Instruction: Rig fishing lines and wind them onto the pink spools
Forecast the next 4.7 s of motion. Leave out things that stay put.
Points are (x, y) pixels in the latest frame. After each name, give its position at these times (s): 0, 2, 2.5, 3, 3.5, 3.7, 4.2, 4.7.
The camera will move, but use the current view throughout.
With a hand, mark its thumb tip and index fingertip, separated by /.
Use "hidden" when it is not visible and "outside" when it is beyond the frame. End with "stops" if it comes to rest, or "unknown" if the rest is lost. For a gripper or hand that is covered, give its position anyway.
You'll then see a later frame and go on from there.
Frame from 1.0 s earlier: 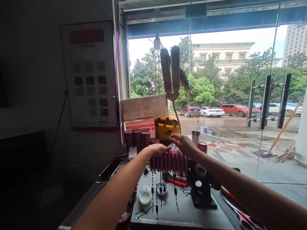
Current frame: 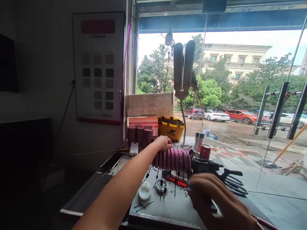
fishing lines with black beads: (162, 181) (157, 174) (157, 182) (158, 178) (157, 178) (157, 176) (158, 177) (162, 175)

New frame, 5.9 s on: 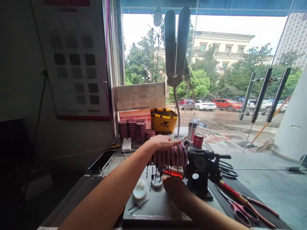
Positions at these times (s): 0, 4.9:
right hand: (168, 185)/(165, 189) (184, 156)/(183, 158)

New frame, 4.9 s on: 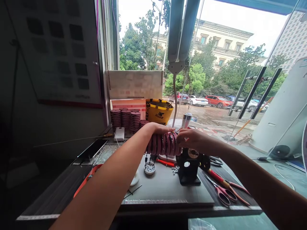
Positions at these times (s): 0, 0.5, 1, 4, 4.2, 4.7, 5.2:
right hand: (179, 145)/(178, 148) (179, 147)/(179, 150) (179, 167)/(175, 173) (186, 185)/(180, 186) (186, 159)/(185, 165) (180, 141)/(175, 143) (174, 141)/(174, 144)

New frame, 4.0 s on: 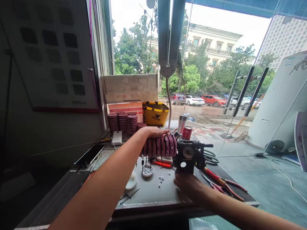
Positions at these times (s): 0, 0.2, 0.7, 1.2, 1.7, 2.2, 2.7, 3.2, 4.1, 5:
left hand: (173, 130)/(161, 137) (172, 131)/(161, 137) (168, 136)/(161, 140) (171, 134)/(160, 140) stops
right hand: (183, 186)/(178, 188) (181, 160)/(180, 166) (175, 143)/(170, 145) (169, 143)/(169, 146) (167, 147)/(168, 150) (169, 148)/(168, 153) (169, 149)/(170, 154) (169, 149)/(170, 155) (174, 150)/(174, 151) (173, 169)/(172, 172)

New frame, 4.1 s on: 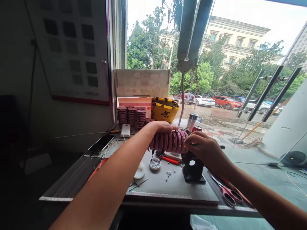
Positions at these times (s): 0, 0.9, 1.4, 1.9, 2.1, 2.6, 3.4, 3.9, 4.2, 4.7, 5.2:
right hand: (185, 145)/(185, 146) (182, 163)/(181, 166) (180, 174)/(177, 178) (179, 173)/(177, 177) (179, 172)/(176, 175) (186, 161)/(184, 167) (173, 125)/(173, 122) (173, 125)/(173, 126) (178, 125)/(178, 127) (175, 141)/(174, 143) (170, 141)/(167, 142)

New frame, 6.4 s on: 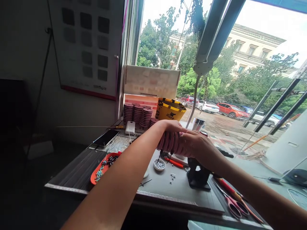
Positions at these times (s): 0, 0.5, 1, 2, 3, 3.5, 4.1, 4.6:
right hand: (181, 141)/(181, 146) (182, 142)/(183, 149) (181, 143)/(182, 149) (183, 181)/(176, 180) (172, 189)/(169, 191) (192, 148)/(190, 154) (193, 132)/(192, 139) (189, 138)/(185, 139)

